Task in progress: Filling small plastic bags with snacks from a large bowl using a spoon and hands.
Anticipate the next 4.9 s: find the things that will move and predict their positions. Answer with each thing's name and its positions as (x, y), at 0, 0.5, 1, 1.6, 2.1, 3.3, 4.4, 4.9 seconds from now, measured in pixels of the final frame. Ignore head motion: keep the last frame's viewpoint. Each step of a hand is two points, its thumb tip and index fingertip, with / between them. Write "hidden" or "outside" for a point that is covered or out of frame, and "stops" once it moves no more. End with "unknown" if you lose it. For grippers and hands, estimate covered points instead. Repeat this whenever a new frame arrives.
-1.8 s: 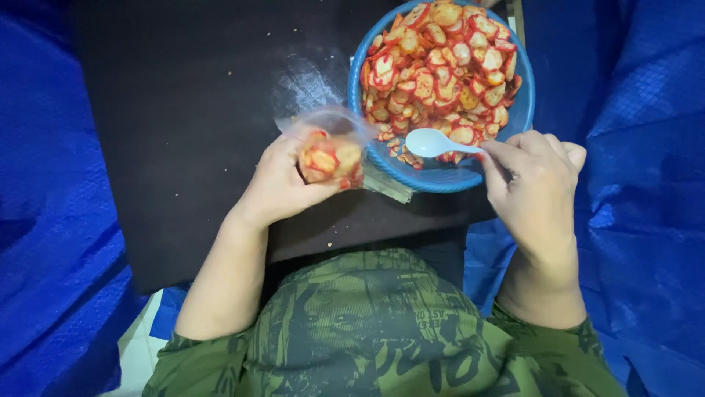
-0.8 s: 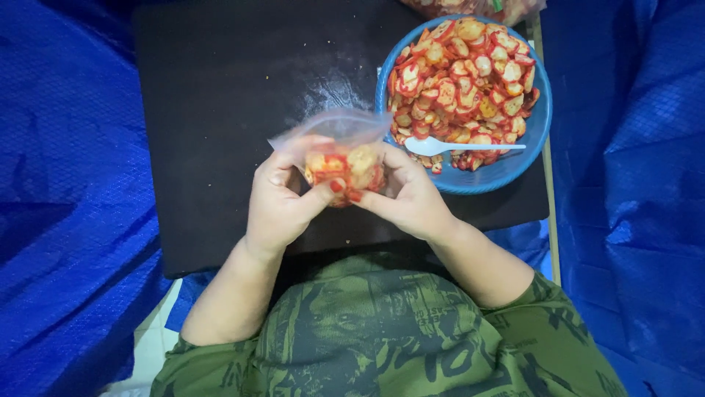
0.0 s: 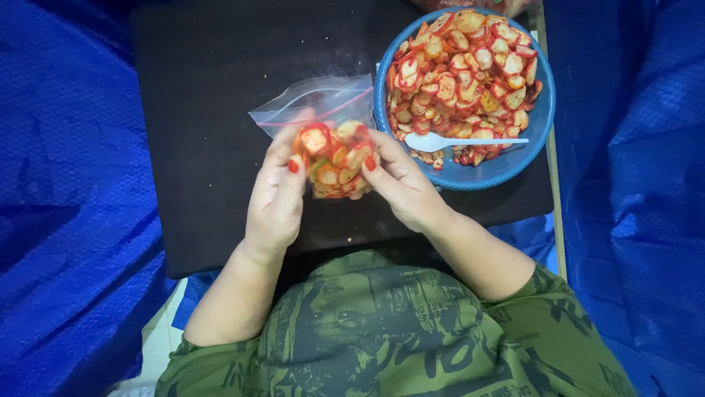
small clear zip bag of snacks: (331, 146) (336, 164) (323, 166) (332, 180) (343, 176) (354, 153) (341, 152) (331, 165)
left hand: (286, 157)/(300, 117) (325, 161)/(309, 126) (334, 187)/(328, 149) (344, 194)/(336, 167) (348, 207)/(347, 156) (368, 208)/(349, 162) (346, 180)/(338, 154) (343, 186)/(333, 148)
right hand: (366, 162)/(349, 135) (362, 166)/(346, 150) (367, 166)/(360, 155) (364, 189)/(356, 164) (373, 169)/(361, 151) (354, 198)/(355, 157) (360, 177)/(359, 176) (342, 181)/(343, 136)

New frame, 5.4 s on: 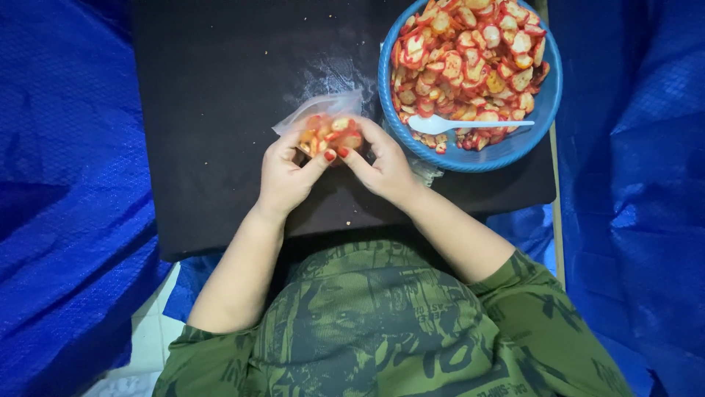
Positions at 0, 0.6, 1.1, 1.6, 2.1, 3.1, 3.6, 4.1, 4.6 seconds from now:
small clear zip bag of snacks: (326, 129) (327, 132) (328, 130) (328, 130) (329, 134) (331, 143) (343, 155) (339, 158) (348, 149)
left hand: (335, 151)/(324, 121) (334, 152)/(320, 120) (337, 149)/(325, 120) (338, 151)/(324, 118) (340, 154)/(328, 123) (338, 162)/(329, 133) (358, 187)/(342, 131) (360, 186)/(339, 119) (391, 177)/(321, 103)
right hand: (335, 148)/(335, 122) (335, 153)/(337, 122) (338, 152)/(336, 123) (339, 152)/(336, 127) (339, 155)/(337, 131) (339, 160)/(337, 135) (370, 176)/(383, 119) (362, 165)/(356, 157) (365, 162)/(350, 130)

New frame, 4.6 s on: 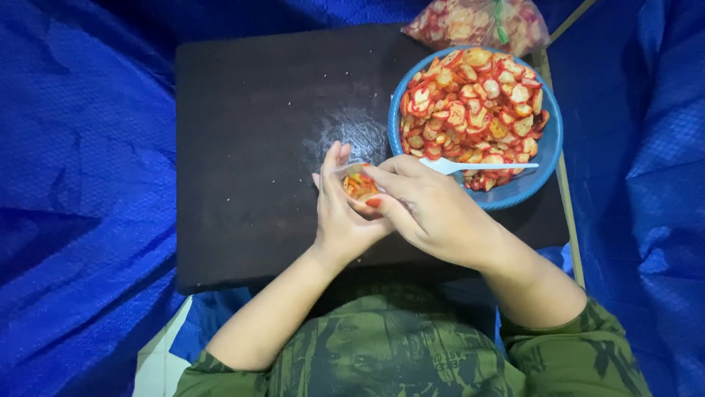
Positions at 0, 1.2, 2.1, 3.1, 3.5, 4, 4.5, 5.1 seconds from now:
small clear zip bag of snacks: (359, 187) (377, 163) (377, 163) (377, 166) (377, 166) (374, 169) stops
white plastic spoon: (470, 167) (462, 167) (477, 147) (473, 126) (457, 122) (422, 144) (401, 160) (403, 155)
left hand: (401, 216)/(336, 147) (407, 185)/(361, 119) (402, 183)/(363, 121) (406, 188)/(359, 121) (404, 187)/(364, 124) (406, 188)/(362, 126) (406, 195)/(369, 137) (414, 203)/(368, 137)
right hand: (375, 199)/(361, 170) (498, 173)/(495, 179) (520, 169)/(512, 155) (504, 157)/(501, 142) (514, 156)/(496, 132) (485, 168)/(461, 153) (420, 159)/(424, 160) (429, 163)/(424, 151)

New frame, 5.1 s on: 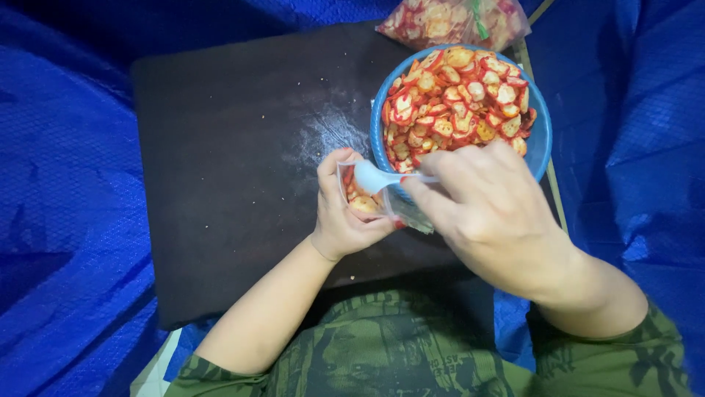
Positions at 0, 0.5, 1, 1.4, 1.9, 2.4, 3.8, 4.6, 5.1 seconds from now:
white plastic spoon: (388, 178) (466, 152) (464, 166) (432, 171) (460, 160) (551, 115) (465, 170) (450, 152) (385, 179)
right hand: (416, 187)/(410, 174) (534, 166)/(515, 153) (504, 182)/(496, 170) (471, 184)/(460, 181) (504, 179)/(490, 169) (597, 142)/(587, 135) (509, 186)/(505, 191) (514, 157)/(495, 152) (425, 188)/(424, 179)

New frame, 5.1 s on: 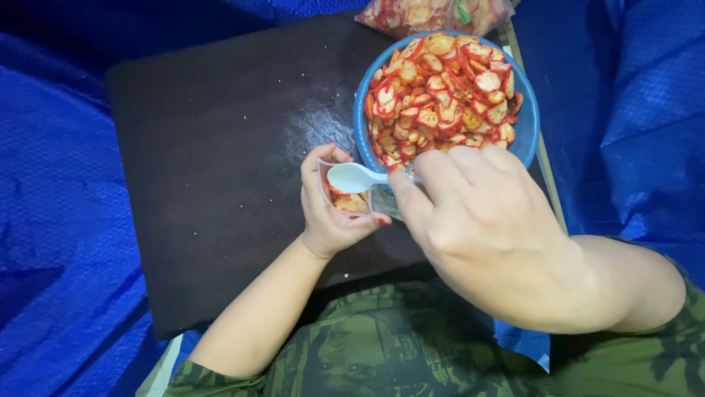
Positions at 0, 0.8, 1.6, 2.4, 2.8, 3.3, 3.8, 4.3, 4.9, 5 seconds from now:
white plastic spoon: (368, 178) (388, 161) (453, 172) (423, 161) (434, 140) (390, 152) (451, 167) (415, 159) (427, 145) (432, 140)
right hand: (409, 185)/(407, 176) (443, 169)/(428, 157) (489, 177)/(490, 191) (471, 162)/(456, 156) (490, 146)/(474, 138) (472, 171)/(441, 161) (480, 184)/(482, 177) (462, 162)/(446, 161) (478, 154)/(466, 148) (483, 149)/(468, 140)

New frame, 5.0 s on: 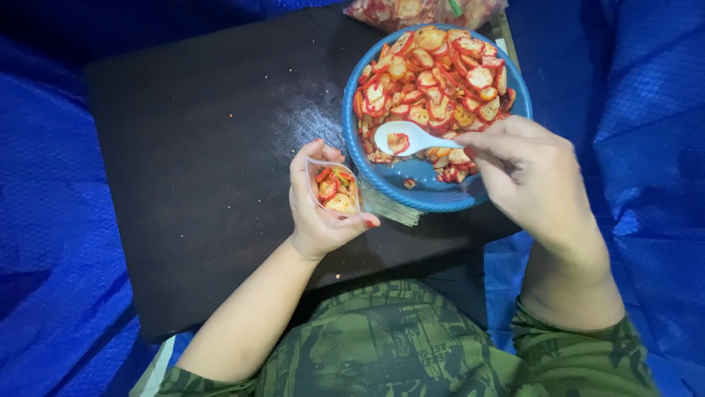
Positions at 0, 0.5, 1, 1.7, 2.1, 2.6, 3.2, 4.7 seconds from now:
white plastic spoon: (421, 139) (370, 158) (416, 150) (442, 167) (426, 160) (447, 157) (446, 160) (369, 153)
right hand: (473, 149)/(457, 139) (451, 170)/(425, 166) (451, 185)/(446, 155) (482, 199)/(463, 169) (477, 190)/(447, 161) (497, 184)/(474, 156) (495, 182)/(477, 164) (452, 165)/(419, 154)

